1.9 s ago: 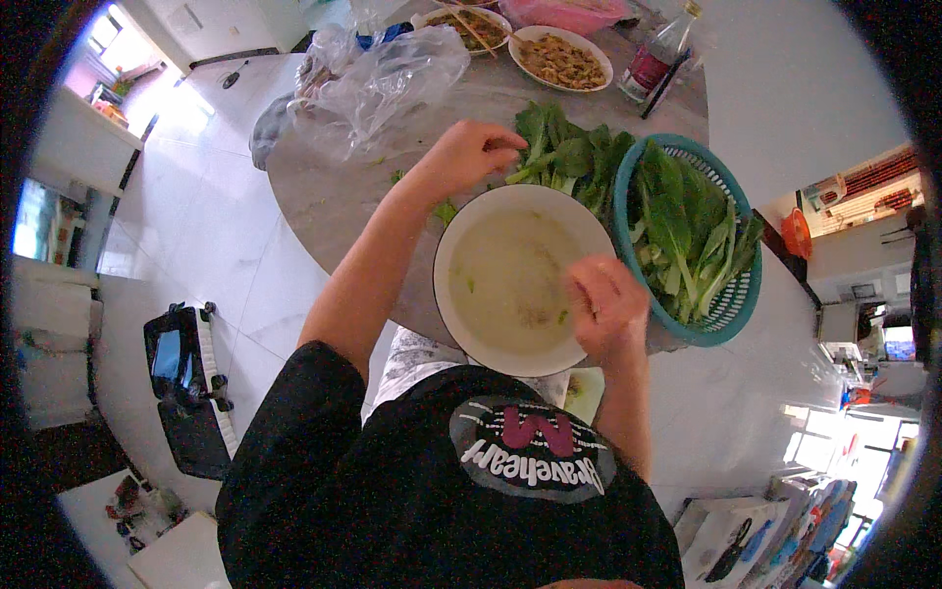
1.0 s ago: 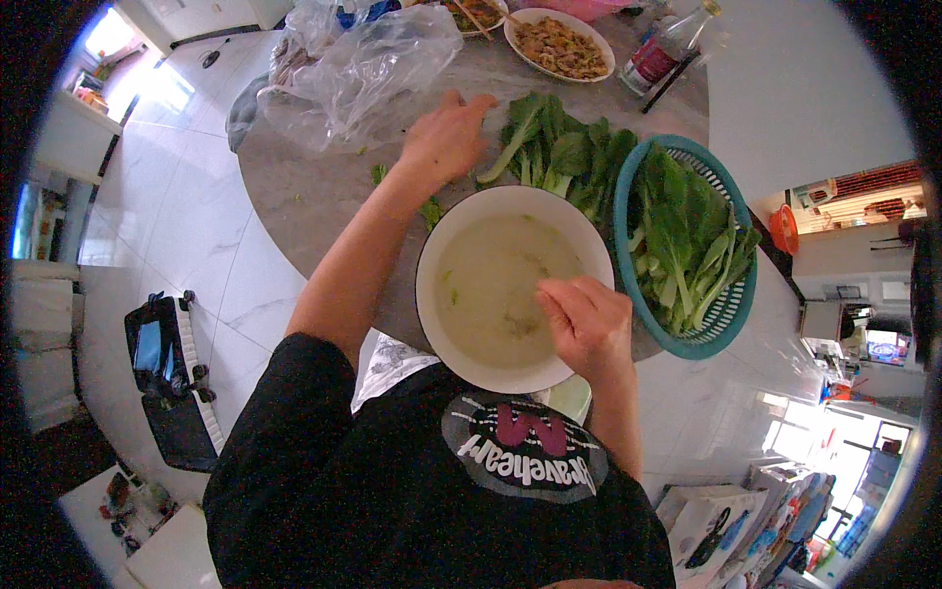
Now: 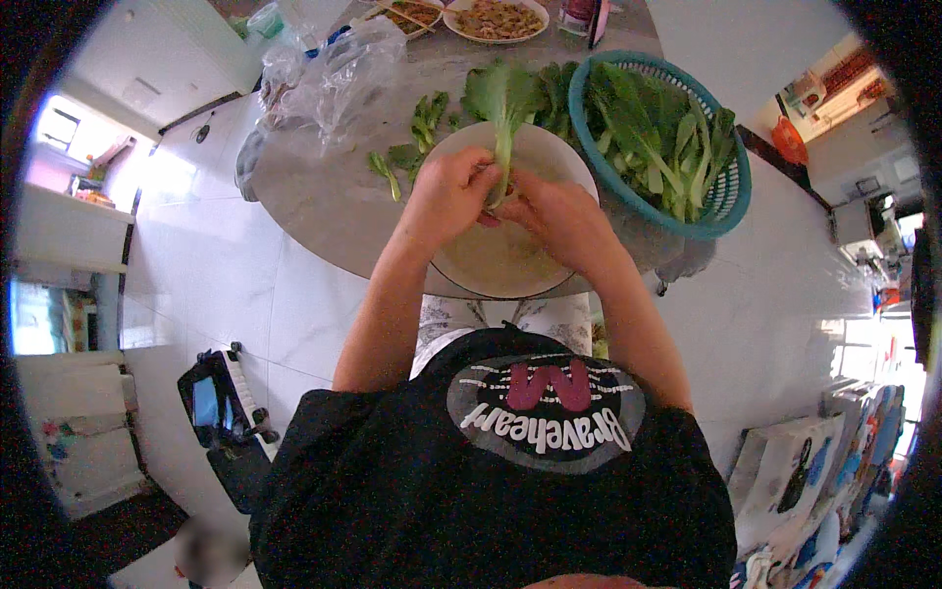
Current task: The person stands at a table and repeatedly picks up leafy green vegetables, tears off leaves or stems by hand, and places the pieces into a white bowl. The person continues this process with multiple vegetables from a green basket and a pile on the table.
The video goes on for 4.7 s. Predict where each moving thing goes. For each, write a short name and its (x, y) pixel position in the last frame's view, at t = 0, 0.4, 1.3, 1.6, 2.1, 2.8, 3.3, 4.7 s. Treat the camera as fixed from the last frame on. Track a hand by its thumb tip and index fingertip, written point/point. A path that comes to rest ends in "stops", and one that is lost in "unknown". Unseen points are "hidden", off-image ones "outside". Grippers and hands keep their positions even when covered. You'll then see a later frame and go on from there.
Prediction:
leafy green stalk with slender stem: (505, 125) (467, 142) (498, 203) (499, 206) (501, 198) (487, 206) (485, 211) (489, 192)
left hand: (493, 170)/(488, 170) (487, 195)/(484, 191) (468, 211)/(467, 207) (468, 216)/(468, 215) (470, 213)/(467, 215) (463, 201)/(469, 190) (461, 205)/(466, 196) (471, 206)/(455, 193)
right hand: (509, 206)/(514, 184) (511, 195)/(514, 186) (536, 213)/(528, 207) (535, 216)/(529, 210) (524, 194)/(525, 189) (546, 191)/(540, 183) (533, 190)/(528, 185) (538, 184)/(541, 184)

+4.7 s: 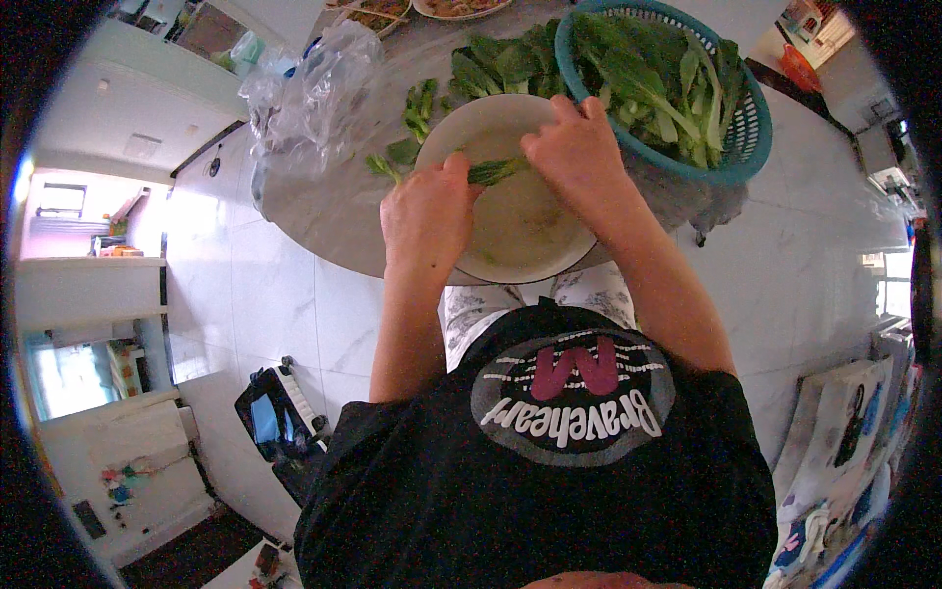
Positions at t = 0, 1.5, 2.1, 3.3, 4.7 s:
leafy green stalk with slender stem: (496, 171) (586, 47) (631, 85) hidden hidden
leafy green stalk with broad leaf: (514, 69) (514, 69) (514, 69) (514, 69) (493, 72)
left hand: (477, 190)/(459, 180) (465, 170)/(441, 143) (476, 176)/(458, 151) (492, 99)/(503, 85) (501, 107)/(509, 101)
right hand: (544, 154)/(547, 154) (658, 100)/(647, 73) (715, 106)/(731, 109) (550, 204)/(550, 184) (528, 147)/(536, 112)

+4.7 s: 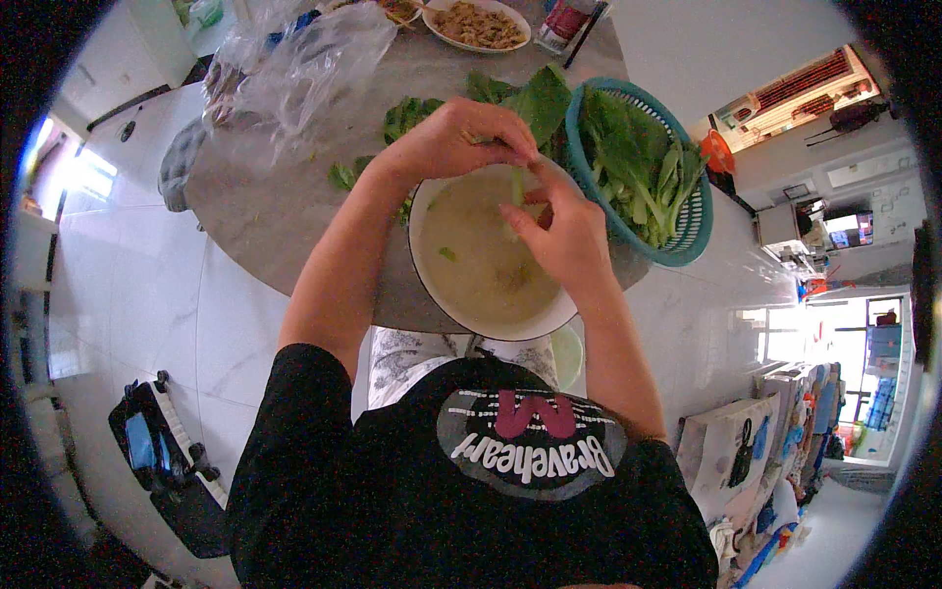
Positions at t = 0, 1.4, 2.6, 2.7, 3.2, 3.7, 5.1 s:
leafy green stalk with broad leaf: (534, 125) (502, 158) (534, 201) (539, 198) (543, 209) (489, 240) (535, 208)
left hand: (514, 157)/(522, 153) (503, 150)/(513, 128) (501, 202)/(509, 183) (504, 202)/(509, 185) (514, 217)/(526, 193) (479, 209)/(492, 193) (501, 200)/(502, 185)
right hand: (520, 202)/(535, 170) (511, 226)/(520, 233) (588, 198)/(593, 189) (593, 192)/(603, 189) (594, 176)/(609, 181) (523, 210)/(526, 205) (594, 203)/(599, 211)

